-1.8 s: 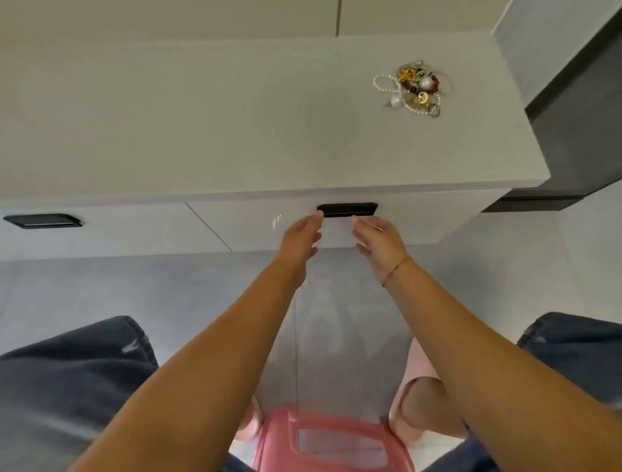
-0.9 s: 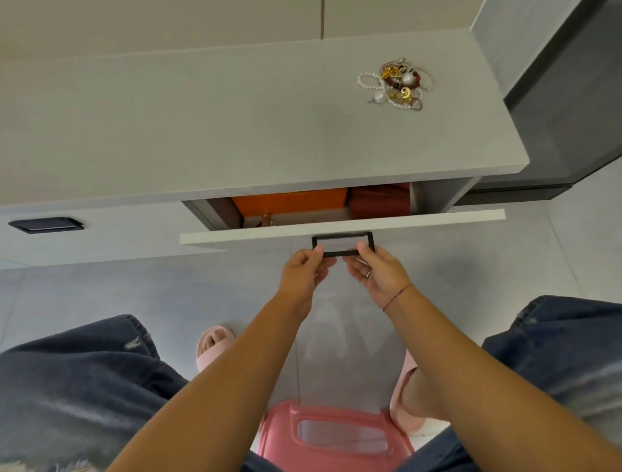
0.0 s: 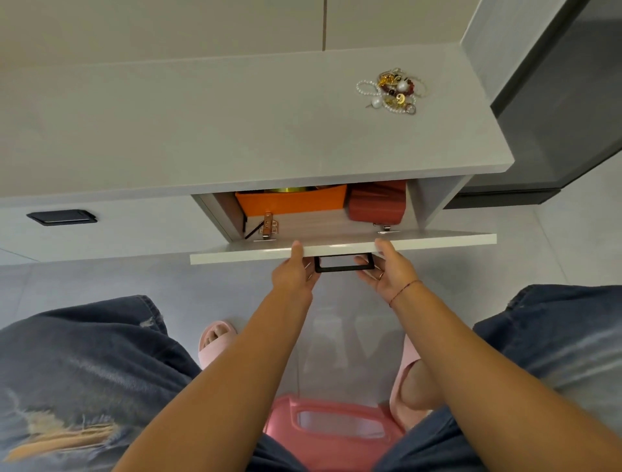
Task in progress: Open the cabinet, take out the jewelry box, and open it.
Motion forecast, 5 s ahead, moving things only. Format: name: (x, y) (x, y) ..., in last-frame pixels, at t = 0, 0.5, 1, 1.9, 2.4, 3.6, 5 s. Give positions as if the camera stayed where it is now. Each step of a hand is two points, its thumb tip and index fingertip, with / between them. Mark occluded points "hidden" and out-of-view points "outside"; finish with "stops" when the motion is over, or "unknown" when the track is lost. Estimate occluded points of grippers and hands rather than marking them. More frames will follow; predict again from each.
white cabinet door with black handle: (342, 245) (341, 250) (341, 248) (337, 287) stops
red jewelry box: (377, 202) (377, 202) (377, 202) (377, 202) (377, 202) (378, 208) (339, 170)
left hand: (301, 243)/(308, 253) (303, 254)/(306, 260) (304, 253)/(309, 259) (302, 308)/(314, 320) (312, 301)/(324, 332) (370, 209)/(359, 206) (295, 192)/(295, 171)
right hand: (373, 241)/(369, 247) (373, 251)/(370, 255) (373, 250)/(370, 253) (362, 317)/(360, 325) (352, 319)/(353, 344) (388, 208)/(393, 208) (379, 194)/(375, 172)

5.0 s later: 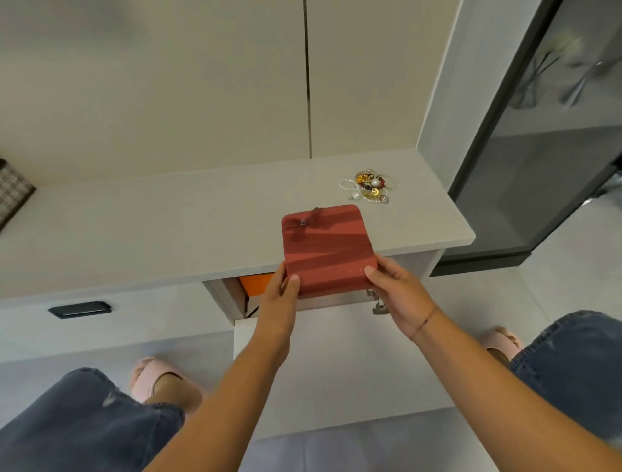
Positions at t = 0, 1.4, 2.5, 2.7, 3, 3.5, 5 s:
white cabinet door with black handle: (342, 365) (342, 365) (341, 360) (341, 360) (342, 358) (343, 342) (332, 286)
red jewelry box: (328, 250) (310, 201) stops
left hand: (293, 272)/(292, 254) (260, 309)/(248, 304) (256, 361)/(239, 391) (248, 371)/(235, 398) (242, 373)/(232, 399) (232, 372)/(223, 369) (266, 271)/(269, 279)
right hand: (364, 268)/(358, 250) (381, 301)/(380, 312) (393, 363)/(382, 386) (395, 370)/(383, 388) (397, 374)/(388, 390) (383, 354)/(385, 352) (366, 255)/(360, 270)

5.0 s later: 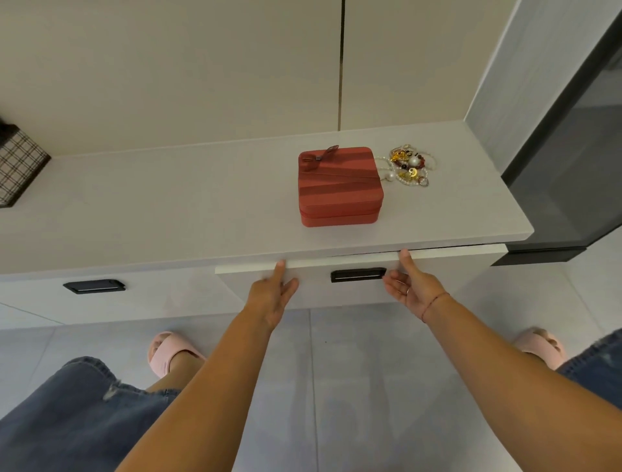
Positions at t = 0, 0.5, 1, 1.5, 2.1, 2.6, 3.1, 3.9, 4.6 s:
white cabinet door with black handle: (358, 279) (356, 277) (373, 278) stops
red jewelry box: (339, 186) (339, 186) (339, 186) (339, 184) (327, 189) (328, 198) (323, 194) stops
left hand: (286, 261)/(289, 269) (291, 254)/(292, 262) (328, 229)/(330, 248) (292, 160)/(288, 160) (329, 196)/(293, 159) (330, 210)/(298, 165) (286, 143)/(303, 152) (283, 163)/(300, 168) (287, 174)/(296, 172)
right hand: (400, 250)/(392, 266) (397, 252)/(389, 262) (384, 231)/(388, 245) (354, 199)/(363, 161) (360, 174)/(364, 150) (360, 158)/(344, 163) (327, 213)/(339, 164) (320, 213)/(334, 166) (317, 214)/(327, 164)

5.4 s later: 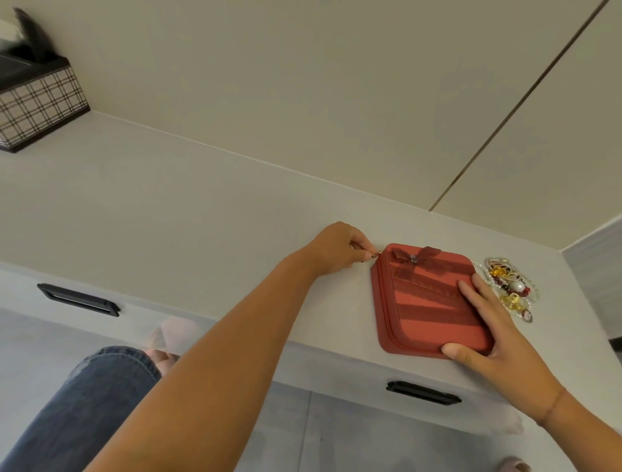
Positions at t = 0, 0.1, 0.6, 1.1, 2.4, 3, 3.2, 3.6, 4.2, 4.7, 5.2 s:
red jewelry box: (429, 300) (430, 300) (424, 297) (425, 297) (437, 301) (416, 292) (392, 279) (391, 274) (376, 270) (379, 274) (364, 272)
left hand: (367, 253)/(370, 251) (364, 258)/(368, 258) (363, 312)/(365, 314) (399, 348)/(405, 348) (408, 318)/(405, 285) (410, 311)/(392, 272) (437, 322)/(409, 268) (439, 322)/(406, 268) (416, 318)/(398, 269) (403, 314)/(391, 255) (411, 313)/(388, 256)
right hand: (448, 351)/(454, 278) (449, 350)/(456, 277) (426, 334)/(455, 273) (416, 323)/(455, 272) (430, 346)/(431, 357) (443, 354)/(447, 359) (414, 342)/(419, 348) (413, 332)/(415, 335) (425, 282)/(435, 290) (418, 296)/(425, 301) (414, 274)/(421, 278)

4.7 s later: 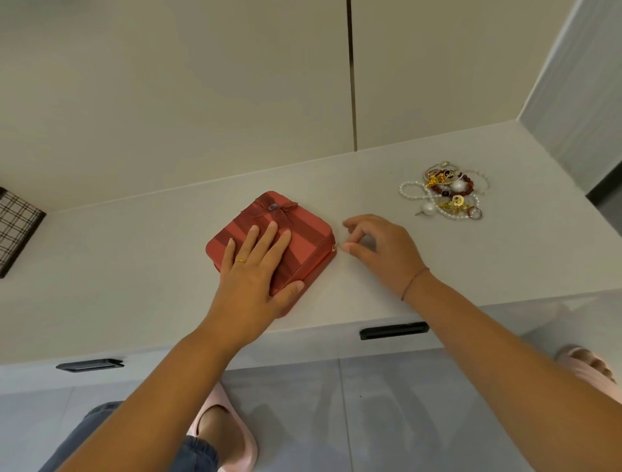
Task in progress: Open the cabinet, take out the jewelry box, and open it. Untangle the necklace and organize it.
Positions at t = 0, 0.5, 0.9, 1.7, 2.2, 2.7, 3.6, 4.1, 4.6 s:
red jewelry box: (272, 250) (272, 251) (279, 254) (304, 252) (310, 227) (249, 220) (232, 211) (225, 211) (226, 209)
gold necklace: hidden hidden hidden (297, 283) (297, 283) (297, 283) (297, 283) (215, 263) (211, 213)
left hand: (302, 277)/(287, 225) (301, 275)/(287, 226) (226, 221)/(245, 243) (207, 217)/(220, 190) (237, 167)/(250, 153) (180, 164)/(214, 156) (176, 223)/(200, 221) (167, 230)/(188, 227) (221, 253)/(226, 241)
right hand: (342, 247)/(349, 249) (336, 227)/(347, 227) (296, 288)/(320, 247) (339, 180)/(328, 181) (327, 164)/(318, 156) (255, 158)/(265, 154) (214, 263)/(222, 243) (218, 256)/(224, 258) (215, 185)/(213, 195)

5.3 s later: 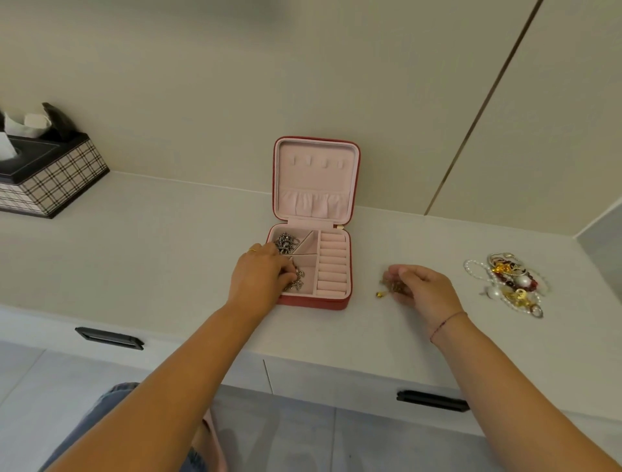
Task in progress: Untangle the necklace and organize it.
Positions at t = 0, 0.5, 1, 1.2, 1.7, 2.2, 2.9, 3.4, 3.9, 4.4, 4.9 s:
thin silver necklace: (296, 277) (294, 275) (314, 259) (338, 256) (461, 283) (483, 313) (462, 327) (481, 321) (497, 315) (489, 315) (481, 322)
left hand: (294, 269)/(292, 270) (295, 252)/(298, 253) (298, 236)/(305, 239) (320, 250)/(325, 246) (447, 277)/(453, 282) (482, 330)/(473, 317) (432, 307)/(442, 303) (466, 313)/(465, 317) (485, 326)/(488, 313) (478, 304)/(484, 313) (497, 310)/(492, 311)
right hand: (398, 271)/(386, 270) (316, 272)/(310, 255) (326, 245)/(314, 247) (346, 241)/(339, 244) (474, 260)/(458, 260) (499, 298)/(475, 296) (485, 317)/(478, 311) (508, 291)/(507, 312) (519, 287)/(511, 308) (505, 301)/(544, 312) (491, 308)/(484, 302)

